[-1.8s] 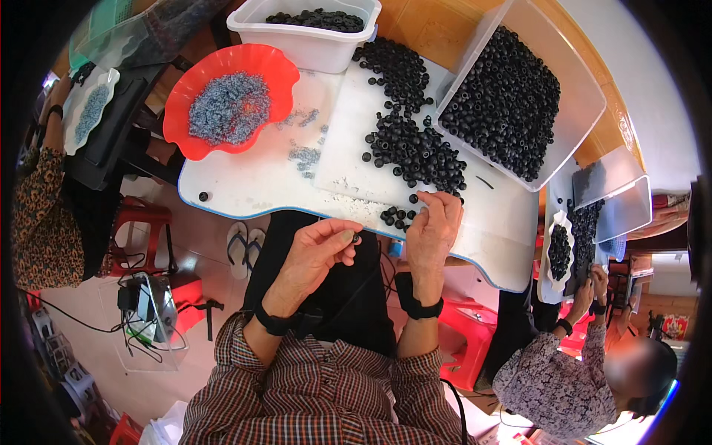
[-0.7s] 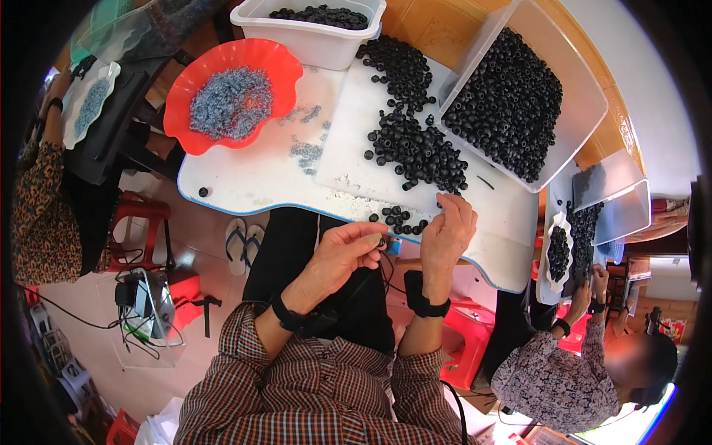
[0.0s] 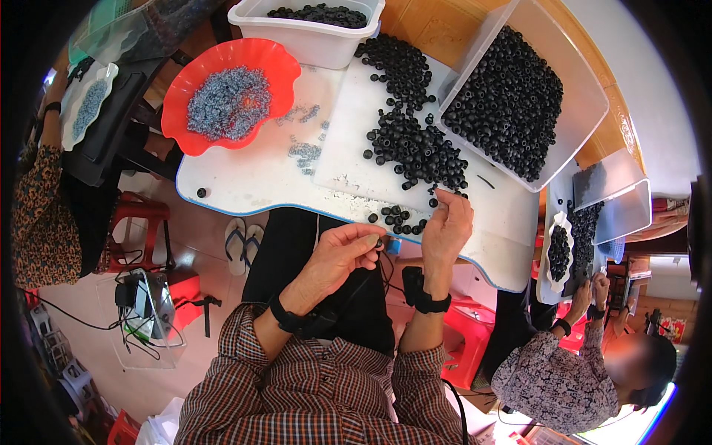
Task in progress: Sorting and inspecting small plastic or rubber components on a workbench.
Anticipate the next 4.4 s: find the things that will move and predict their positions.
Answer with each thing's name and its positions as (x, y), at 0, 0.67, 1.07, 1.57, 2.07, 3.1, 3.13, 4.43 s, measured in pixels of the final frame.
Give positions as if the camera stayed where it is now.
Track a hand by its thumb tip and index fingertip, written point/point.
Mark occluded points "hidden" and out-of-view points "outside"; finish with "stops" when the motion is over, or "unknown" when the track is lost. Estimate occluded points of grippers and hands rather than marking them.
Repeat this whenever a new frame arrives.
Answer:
right hand: (443, 208)/(440, 193) (435, 202)/(436, 192) (434, 203)/(434, 190) (430, 196)/(433, 193) (439, 216)/(442, 204) (392, 238)/(393, 227) (391, 238)/(393, 227) (380, 241)/(385, 231)

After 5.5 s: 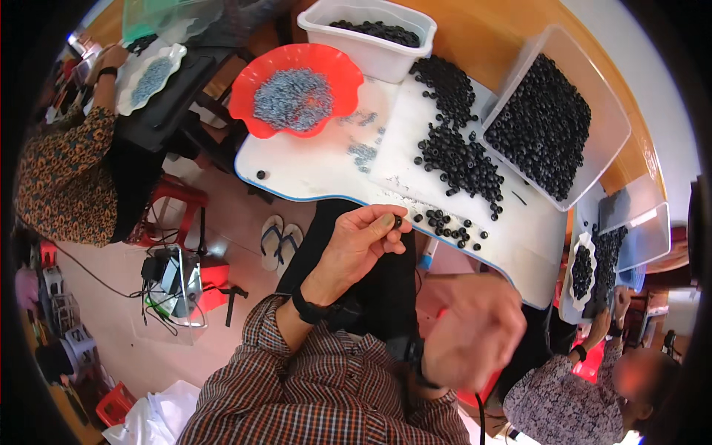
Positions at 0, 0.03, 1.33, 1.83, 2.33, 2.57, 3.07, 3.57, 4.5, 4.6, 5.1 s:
right hand: (493, 313)/(488, 300) (504, 343)/(503, 328) unknown

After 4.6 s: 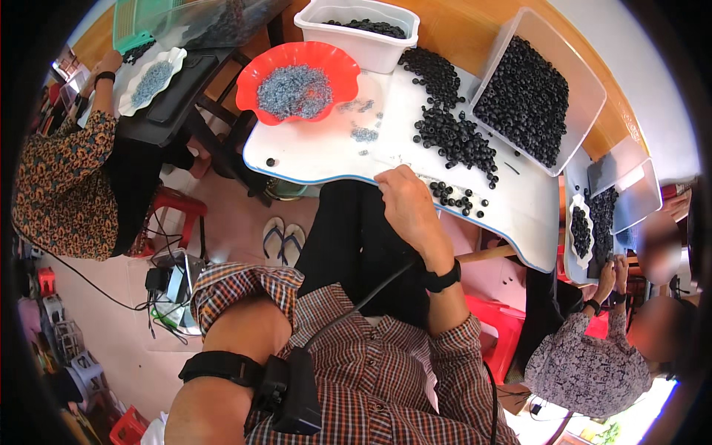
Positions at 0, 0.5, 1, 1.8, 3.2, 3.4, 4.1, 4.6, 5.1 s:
right hand: (385, 187)/(380, 181) (372, 160)/(373, 152) (390, 168)/(390, 160) (385, 208)/(384, 203) (370, 159)/(368, 150) (370, 158)/(369, 152) (374, 182)/(370, 187) (379, 171)/(372, 184) (376, 169)/(375, 172)

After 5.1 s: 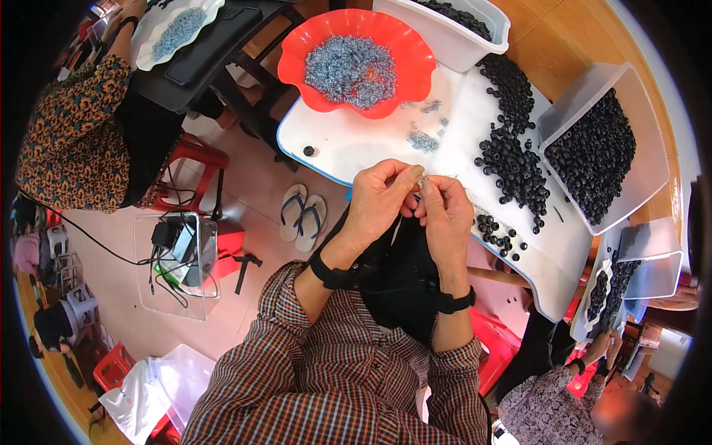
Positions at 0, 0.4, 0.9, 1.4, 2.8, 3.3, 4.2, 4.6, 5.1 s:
left hand: (417, 169)/(419, 177) (420, 169)/(419, 177) (416, 165)/(415, 172) (415, 177)/(416, 183) (413, 187)/(416, 189) (417, 158)/(420, 152) (404, 154)/(411, 141) (390, 141)/(388, 131) (402, 178)/(402, 173)
right hand: (427, 185)/(424, 185) (426, 183)/(421, 186) (430, 183)/(425, 185) (425, 185)/(415, 193) (422, 198)/(415, 203) (438, 197)/(435, 199) (439, 204)/(438, 206) (439, 205)/(438, 208) (443, 209)/(441, 211)

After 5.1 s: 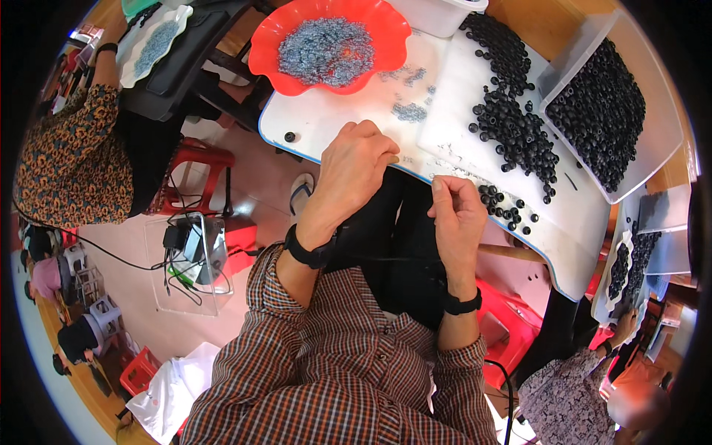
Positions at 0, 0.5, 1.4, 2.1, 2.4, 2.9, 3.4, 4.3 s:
small black round cap: hidden hidden hidden hidden hidden hidden (494, 172) (448, 192)
left hand: (390, 155)/(390, 150) (478, 444)/(497, 426) (447, 206)/(447, 197) (473, 201)/(469, 212) (496, 177)/(487, 173) (505, 173)/(496, 163) (493, 162)/(491, 170) (435, 184)/(453, 180)
right hand: (438, 184)/(436, 186) (450, 192)/(446, 192) (454, 214)/(453, 213) (466, 220)/(470, 214) (493, 214)/(491, 211) (489, 215)/(488, 210) (500, 213)/(501, 204) (471, 205)/(473, 198)

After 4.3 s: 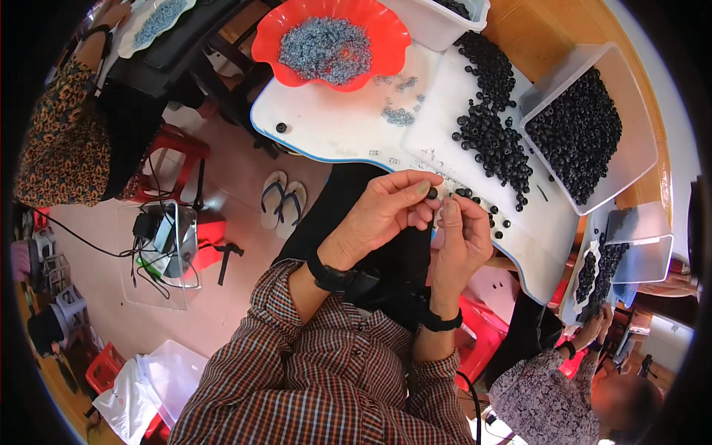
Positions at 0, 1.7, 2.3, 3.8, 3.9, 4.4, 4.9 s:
small black round cap: (432, 194) (430, 204) (425, 207) (439, 208) (436, 209) (433, 205) (429, 199)
left hand: (420, 185)/(437, 183) (421, 192)/(434, 196) (420, 198)/(430, 198) (431, 201)/(443, 196) (429, 200)/(441, 196) (424, 194)/(439, 197) (417, 186)/(433, 190)
right hand: (452, 207)/(454, 200) (439, 209)/(439, 207) (455, 207)/(457, 206) (450, 209)/(453, 201) (450, 209)/(453, 199) (449, 208)/(457, 192) (440, 208)/(456, 189)

